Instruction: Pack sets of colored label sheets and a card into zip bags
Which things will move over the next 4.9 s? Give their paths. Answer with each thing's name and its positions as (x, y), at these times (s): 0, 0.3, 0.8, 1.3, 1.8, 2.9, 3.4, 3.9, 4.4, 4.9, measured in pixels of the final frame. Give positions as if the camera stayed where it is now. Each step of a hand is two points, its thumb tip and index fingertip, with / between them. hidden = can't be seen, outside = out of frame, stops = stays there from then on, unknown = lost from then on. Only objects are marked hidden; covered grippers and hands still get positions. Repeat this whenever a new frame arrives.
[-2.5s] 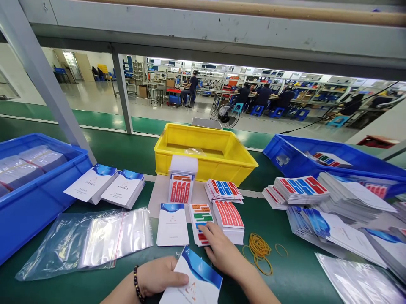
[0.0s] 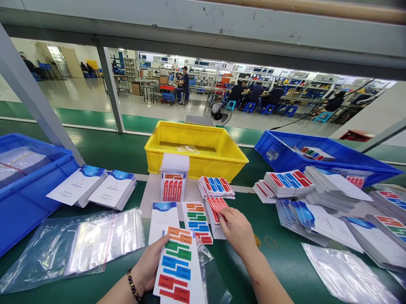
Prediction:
clear zip bag: (213, 279) hidden hidden hidden hidden (186, 293) (180, 286) (182, 292) (184, 289) (186, 291)
multicolored label sheet: (177, 266) (169, 263) (172, 279) (175, 282) (182, 288) (185, 270) hidden hidden hidden hidden
red label sheet: (218, 209) (181, 242) (174, 252) (178, 259) (180, 265) (186, 250) (179, 291) (181, 296) (183, 295) (183, 294)
left hand: (174, 234)/(182, 242) (168, 228)/(178, 235) (174, 239)/(177, 242) (182, 250)/(184, 248) (184, 256)/(185, 250) (183, 256)/(182, 261) (182, 251)/(178, 248) (183, 257)/(178, 262) (168, 241)/(170, 241) (126, 237)/(123, 244)
right hand: (224, 217)/(218, 216) (184, 264)/(178, 262) (184, 256)/(180, 256) (189, 237)/(194, 248) (191, 240)/(196, 246) (197, 230)/(196, 223) (189, 256)/(182, 249) (188, 259)/(187, 263) (192, 252)/(189, 249) (196, 238)/(194, 243)

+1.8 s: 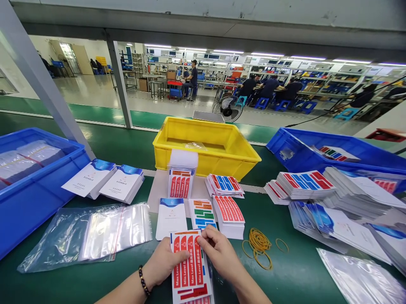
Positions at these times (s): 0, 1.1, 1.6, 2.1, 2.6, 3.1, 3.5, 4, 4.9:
clear zip bag: hidden (194, 288) (188, 280) (189, 287) (192, 283) stops
multicolored label sheet: (190, 283) (193, 266) hidden hidden hidden hidden hidden hidden hidden
red label sheet: (188, 260) (193, 246) (187, 285) (188, 290) (190, 289) stops
clear zip bag: hidden hidden hidden hidden (117, 231) (117, 231) (161, 255) (189, 268) (182, 272)
left hand: (192, 252)/(192, 246) (190, 252)/(189, 257) (190, 247)/(186, 244) (190, 253)/(186, 257) (176, 236)/(178, 237) (135, 230)/(132, 236) (172, 246)/(169, 258) (190, 237)/(186, 251) (186, 250)/(180, 257)
right hand: (199, 236)/(204, 243) (206, 228)/(204, 221) (196, 252)/(190, 245) (195, 255)/(195, 259) (200, 248)/(196, 245) (204, 235)/(202, 240) (189, 244)/(182, 248) (190, 251)/(184, 243) (196, 240)/(194, 244)

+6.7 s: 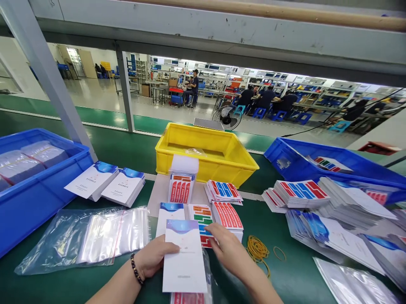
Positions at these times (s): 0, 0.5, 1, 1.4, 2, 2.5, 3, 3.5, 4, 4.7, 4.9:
clear zip bag: (204, 285) (204, 285) (204, 285) (204, 285) (204, 285) (204, 285) (201, 285) (198, 284) (196, 284) (196, 286) (193, 278)
white and blue card: (184, 256) (189, 268) (188, 265) (186, 277) hidden hidden hidden hidden hidden hidden hidden
multicolored label sheet: (202, 224) (206, 214) (246, 213) (186, 247) (188, 259) (188, 261) (182, 266) (200, 265) (212, 233) (205, 245) (197, 273)
red label sheet: (226, 215) (226, 215) (226, 215) (226, 215) (226, 215) (227, 213) (187, 247) (188, 270) (202, 235) (197, 250) (188, 278)
left hand: (183, 249)/(189, 240) (189, 261)/(194, 261) (190, 244)/(193, 248) (187, 237)/(194, 235) (192, 239)/(192, 240) (192, 241)/(192, 240) (177, 222)/(195, 233) (194, 253)/(197, 249) (192, 262)/(194, 266) (196, 258)/(195, 264) (191, 246)/(192, 254)
right hand: (212, 240)/(201, 233) (218, 227)/(209, 223) (260, 229)/(255, 222) (189, 275)/(185, 282) (228, 227)/(224, 218) (230, 224)/(225, 220) (199, 267)/(190, 260) (201, 244)/(199, 232) (219, 225)/(218, 220) (209, 233)/(209, 218) (199, 245)/(198, 251)

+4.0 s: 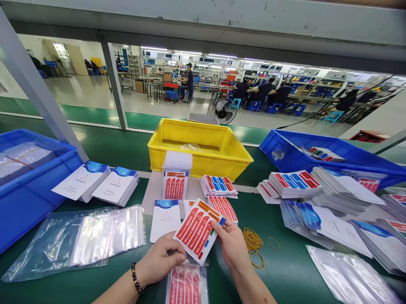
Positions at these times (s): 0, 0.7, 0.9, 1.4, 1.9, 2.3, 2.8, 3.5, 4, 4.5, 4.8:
multicolored label sheet: (206, 228) (199, 241) (191, 269) hidden hidden hidden hidden hidden hidden hidden hidden
red label sheet: (195, 231) (190, 247) (181, 275) (184, 289) (187, 291) (187, 290) (184, 291) (181, 292) (185, 286) stops
clear zip bag: hidden hidden hidden hidden hidden hidden (109, 235) (109, 234) (133, 244) (173, 271) (185, 270)
left hand: (185, 259)/(188, 262) (189, 254)/(188, 261) (184, 243)/(185, 251) (186, 245)/(183, 244) (187, 253)/(182, 258) (185, 252)/(182, 258) (188, 256)/(187, 253) (137, 228)/(130, 239) (147, 240)/(144, 252) (186, 236)/(182, 249) (188, 245)/(182, 255)
right hand: (212, 220)/(211, 215) (202, 228)/(202, 213) (192, 242)/(191, 247) (192, 252)/(186, 249) (191, 253)/(194, 258) (191, 255)/(195, 260) (191, 257)/(189, 259) (183, 303)/(176, 288) (181, 256)/(174, 258) (187, 252)/(179, 235) (188, 247)/(188, 259)

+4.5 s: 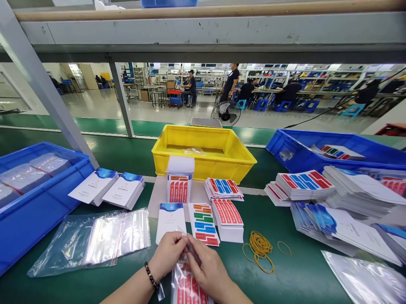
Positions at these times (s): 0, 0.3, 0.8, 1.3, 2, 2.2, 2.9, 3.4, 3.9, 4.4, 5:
clear zip bag: (178, 270) (189, 270) (173, 257) (188, 274) (186, 279) (215, 273) (215, 273) (215, 273) (215, 273) (215, 273) hidden
white and blue card: (171, 220) (171, 220) (171, 220) (171, 220) (173, 216) (181, 235) (184, 271) (179, 266) hidden hidden hidden
multicolored label sheet: (204, 223) (204, 223) (204, 223) (204, 223) (204, 223) (204, 223) (202, 222) (188, 242) (187, 260) (188, 261) (181, 264)
red label sheet: (226, 212) (226, 212) (226, 212) (226, 212) (226, 212) (226, 212) (226, 212) (226, 212) (226, 212) (225, 210) (187, 239)
left hand: (189, 237)/(186, 251) (192, 246)/(186, 256) (182, 239)/(177, 250) (179, 254)/(180, 263) (188, 261)/(190, 271) (173, 223)/(188, 237) (185, 251)/(192, 263) (182, 228)/(193, 238) (187, 233)/(196, 242) (189, 237)/(196, 246) (178, 223)/(186, 233)
right hand: (191, 254)/(183, 237) (192, 248)/(193, 260) (191, 251)/(187, 247) (198, 249)/(203, 262) (188, 231)/(182, 231) (201, 243)/(192, 243) (208, 235)/(201, 236) (195, 266)/(187, 262) (226, 223)/(223, 216) (227, 221)/(223, 220) (190, 261)/(181, 255)

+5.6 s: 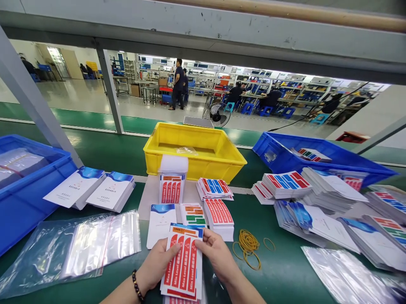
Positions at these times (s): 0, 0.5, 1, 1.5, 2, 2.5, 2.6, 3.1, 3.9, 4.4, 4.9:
clear zip bag: hidden (186, 284) (184, 281) (186, 279) (184, 283) (182, 284) (183, 283) (181, 293) stops
red label sheet: (182, 263) (195, 235) (181, 287) (184, 291) (181, 294) (179, 299) (176, 299) (180, 296) stops
clear zip bag: hidden hidden hidden hidden hidden hidden (100, 244) (104, 242) (165, 253) (163, 263) (181, 281)
left hand: (184, 244)/(188, 248) (183, 258)/(184, 265) (184, 249)/(181, 256) (186, 251)/(178, 255) (186, 259)/(182, 264) (163, 230)/(165, 238) (154, 229)/(154, 240) (126, 236)/(125, 245) (184, 247)/(181, 259) (183, 254)/(176, 267) (186, 256)/(179, 268)
right hand: (197, 236)/(194, 227) (210, 223)/(208, 218) (193, 244)/(192, 252) (191, 259)/(189, 251) (188, 260)/(190, 266) (181, 283)/(177, 276) outside/(174, 292) (175, 283)/(173, 284) (182, 260)/(177, 251) (188, 253)/(187, 265) (181, 263)/(189, 271)

